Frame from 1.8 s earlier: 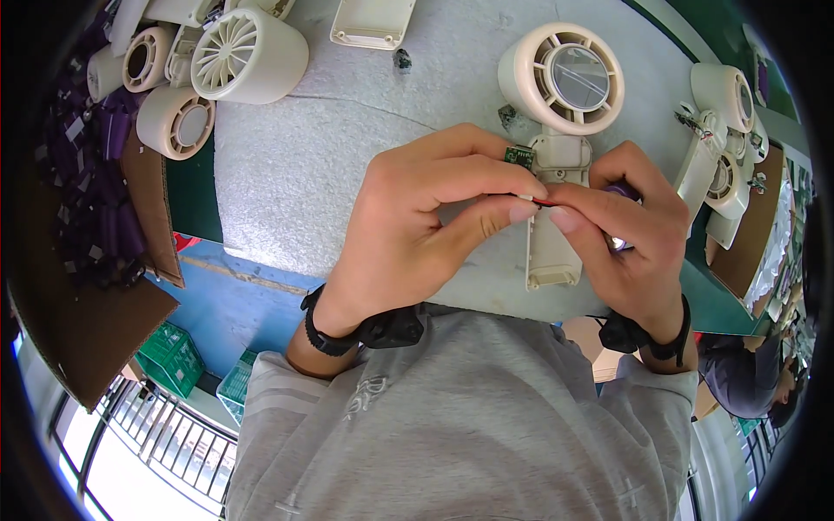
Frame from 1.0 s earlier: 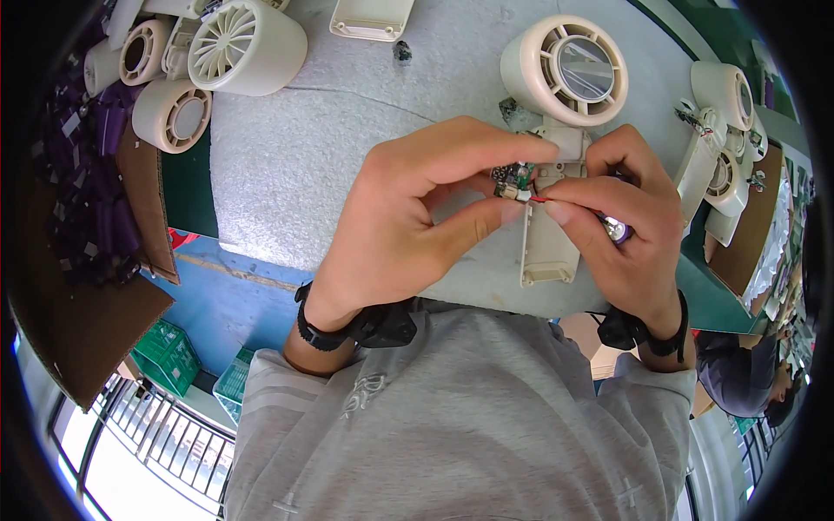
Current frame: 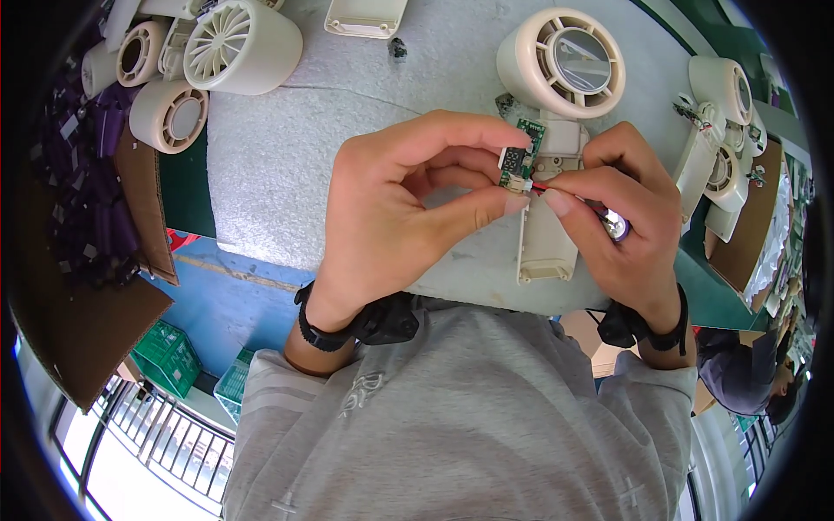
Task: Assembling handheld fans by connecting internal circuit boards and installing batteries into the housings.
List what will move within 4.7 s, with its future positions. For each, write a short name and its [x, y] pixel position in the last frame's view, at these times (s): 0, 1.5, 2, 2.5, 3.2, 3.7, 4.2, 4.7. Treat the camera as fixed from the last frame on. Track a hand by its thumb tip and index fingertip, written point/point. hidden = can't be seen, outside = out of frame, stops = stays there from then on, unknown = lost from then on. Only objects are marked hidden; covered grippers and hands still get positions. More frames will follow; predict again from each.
small green circuit board: [520, 156] [558, 168] [563, 164] [564, 168] [559, 176] [555, 172] [557, 165] [573, 154]
purple battery pack: [614, 221] [601, 215] [605, 206] [604, 213] [627, 222] [625, 215] [624, 213] [627, 190]
left hand: [509, 199]/[517, 136] [509, 191]/[548, 144] [509, 184]/[539, 154] [510, 184]/[545, 159] [528, 205]/[560, 140] [534, 194]/[559, 135] [531, 188]/[559, 131] [521, 179]/[576, 160]
right hand: [556, 195]/[555, 185] [560, 185]/[575, 134] [553, 184]/[571, 131] [557, 185]/[564, 134] [583, 196]/[583, 160] [578, 184]/[574, 152] [576, 179]/[585, 147] [589, 170]/[600, 141]

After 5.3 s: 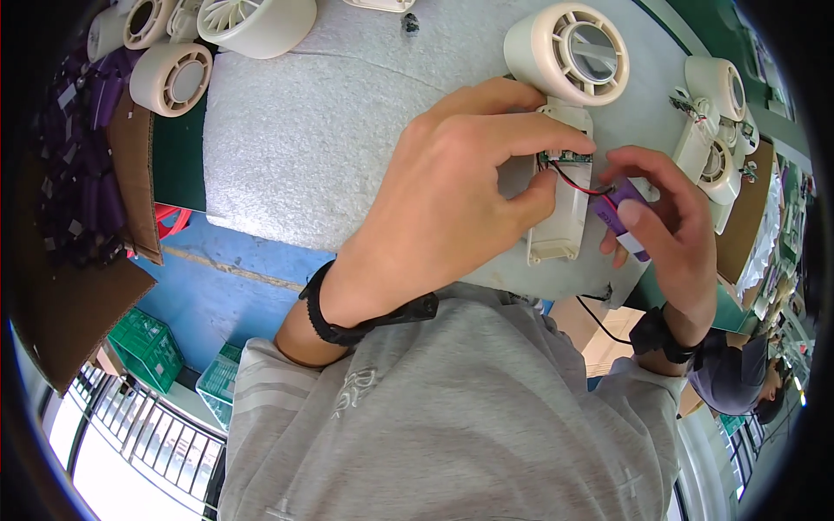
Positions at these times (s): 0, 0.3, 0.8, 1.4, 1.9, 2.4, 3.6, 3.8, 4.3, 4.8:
cream handheld fan housing: [564, 112] [567, 113] [564, 117] [565, 122] [562, 119] [558, 121] [571, 122] [566, 122] [558, 129] [554, 104]
small green circuit board: [564, 159] [568, 160] [571, 162] [573, 165] [568, 159] [563, 152] hidden hidden [561, 164] [557, 139]
purple battery pack: [625, 218] [617, 196] [614, 185] [613, 188] [608, 182] [614, 186] [621, 187] [621, 187] [621, 187] [605, 192]
cream handheld fan housing: hidden hidden hidden hidden hidden hidden [714, 10] outside hidden hidden
left hand: [532, 174]/[580, 143] [542, 167]/[576, 144] [522, 171]/[573, 144] [518, 173]/[569, 149] [522, 168]/[567, 140] [527, 169]/[567, 141] [544, 180]/[586, 157] [539, 176]/[579, 152] [538, 175]/[571, 151] [517, 154]/[560, 129]
right hand: [617, 206]/[617, 162] [624, 174]/[634, 162] [630, 217]/[641, 205] [635, 225]/[642, 207] [620, 220]/[631, 216] [641, 221]/[650, 215] unknown

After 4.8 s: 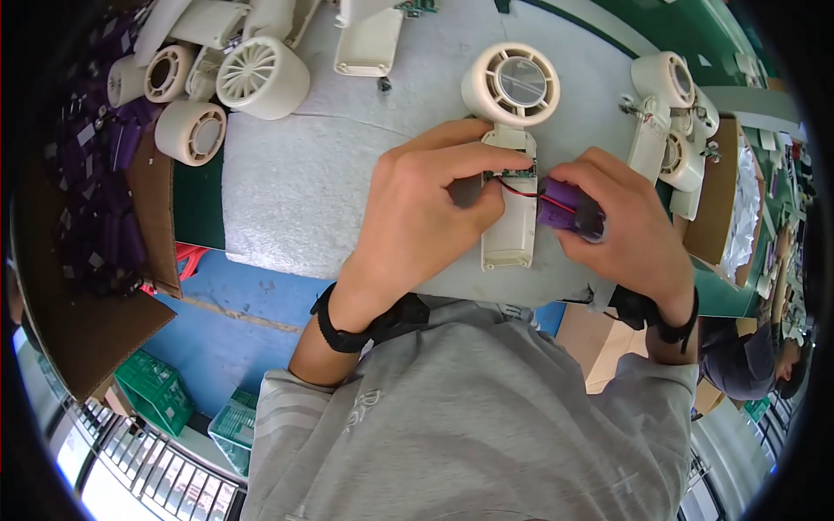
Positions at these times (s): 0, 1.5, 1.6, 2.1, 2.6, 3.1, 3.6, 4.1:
cream handheld fan housing: [509, 141] [512, 157] [513, 156] [515, 155] [514, 155] [513, 153] [509, 163] outside
purple battery pack: [568, 208] [522, 249] [523, 249] [518, 240] [518, 240] [513, 231] [505, 239] [582, 34]
left hand: [484, 189]/[517, 161] [494, 209]/[523, 172] [494, 208]/[522, 173] [499, 207]/[524, 175] [498, 205]/[523, 173] [500, 237]/[524, 167] [497, 239]/[518, 176] [506, 226]/[523, 150]
right hand: [575, 227]/[558, 169] [523, 283]/[524, 217] [518, 282]/[523, 217] [523, 284]/[529, 235] [519, 269]/[538, 238] [516, 269]/[526, 207] [511, 287]/[509, 210] [577, 124]/[606, 62]

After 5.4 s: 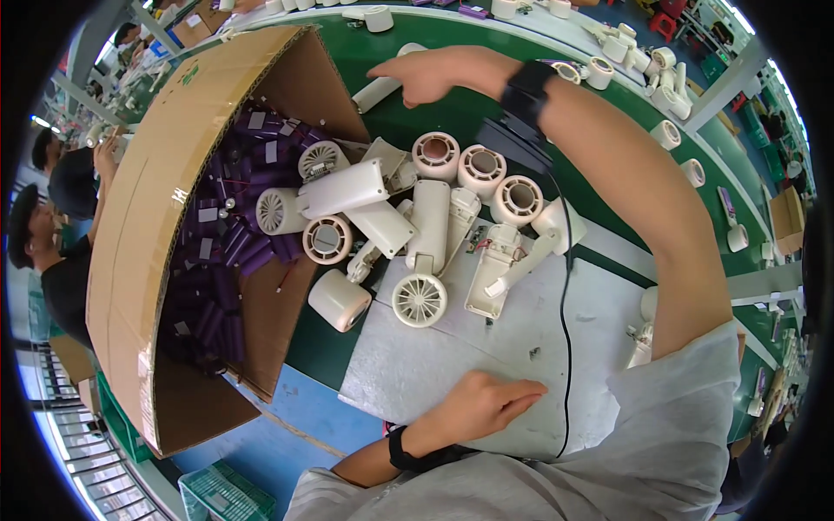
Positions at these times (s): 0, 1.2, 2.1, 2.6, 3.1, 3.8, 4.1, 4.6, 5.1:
cream handheld fan housing: [542, 246] [566, 267] [565, 359] [565, 359] [565, 359] [565, 359] [571, 345] [577, 334] [577, 334]
purple battery pack: hidden hidden [215, 269] [368, 338] [314, 350] [620, 401] [580, 374] [576, 387] [570, 381]
purple battery pack: hidden hidden hidden [397, 338] [373, 339] stops
left hand: [526, 400]/[537, 390] [501, 387]/[503, 378] [222, 272]/[201, 268] [358, 351]/[346, 313] [283, 355]/[278, 327] [548, 388]/[572, 351] [548, 378]/[559, 349] [543, 371]/[557, 359] [539, 372]/[558, 359]
right hand: [401, 112]/[375, 88] [581, 301]/[580, 287] [578, 424]/[579, 410] [550, 448]/[545, 429] [555, 432]/[549, 416] [595, 395]/[595, 381] [566, 373]/[583, 360] [559, 368]/[573, 369] [560, 373]/[569, 368]

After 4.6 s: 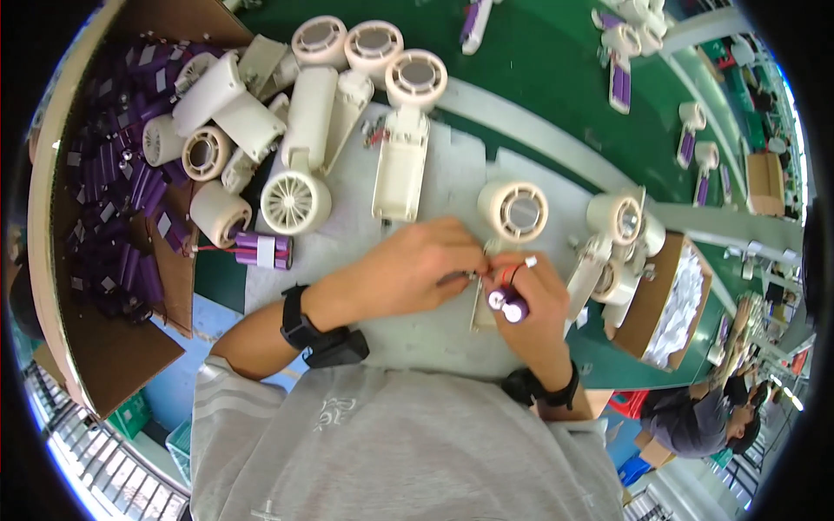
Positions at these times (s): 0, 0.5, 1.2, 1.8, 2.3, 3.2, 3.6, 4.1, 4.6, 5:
purple battery pack: [508, 303] [501, 296] [501, 279] [541, 293] [530, 300] [533, 284] [533, 288] [531, 289] [526, 302] [531, 292]
small green circuit board: [467, 276] [471, 266] [463, 260] [455, 255] [461, 256] [467, 258] [477, 246] [480, 248] [484, 251] [492, 252]
left hand: [466, 281]/[482, 268] [463, 282]/[485, 269] [465, 278]/[480, 264] [463, 271]/[471, 260] [467, 278]/[481, 258] [463, 277]/[484, 252] [463, 271]/[487, 232] [463, 269]/[482, 238] [456, 273]/[491, 238] [462, 266]/[497, 240]
right hand: [488, 279]/[503, 282] [490, 285]/[499, 281] [477, 273]/[495, 269] [495, 296]/[514, 286] [494, 286]/[499, 277] [487, 276]/[489, 259] [488, 282]/[490, 263] [487, 279]/[489, 266] [487, 285]/[487, 274] [495, 277]/[508, 255]

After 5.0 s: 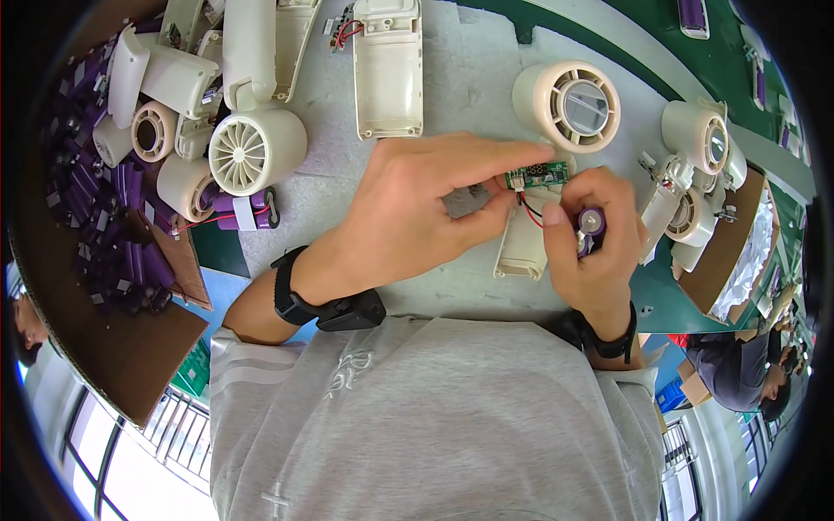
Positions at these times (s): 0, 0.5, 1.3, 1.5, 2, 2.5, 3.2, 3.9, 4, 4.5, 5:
cream handheld fan housing: [554, 156] [554, 156] [554, 156] [554, 156] [554, 156] [552, 158] [551, 157] [546, 159] [546, 160] [544, 163] [530, 151]
purple battery pack: [590, 231] [581, 217] [582, 215] [582, 215] [588, 208] [590, 224] [587, 226] [593, 217] [591, 215] [585, 250] [568, 211]
small green circuit board: [537, 176] [536, 176] [546, 176] [545, 176] [539, 179] [535, 192] [533, 185] [559, 187] [556, 186] [535, 186] [522, 173]
left hand: [497, 194]/[544, 159] [493, 197]/[533, 159] [499, 193]/[533, 169] [498, 193]/[532, 171] [501, 201]/[536, 169] [509, 210]/[544, 163] [509, 199]/[536, 165] [501, 188]/[541, 183] [497, 186]/[543, 180] [503, 190]/[546, 179] [494, 178]/[537, 165]
right hand: [543, 206]/[559, 178] [529, 196]/[558, 160] [536, 194]/[556, 157] [535, 194]/[555, 157] [539, 195]/[558, 165] [553, 204]/[564, 184] [549, 201]/[556, 175] [548, 192]/[569, 170] [540, 203]/[562, 171] [558, 270]/[569, 192] [578, 229]/[584, 209]

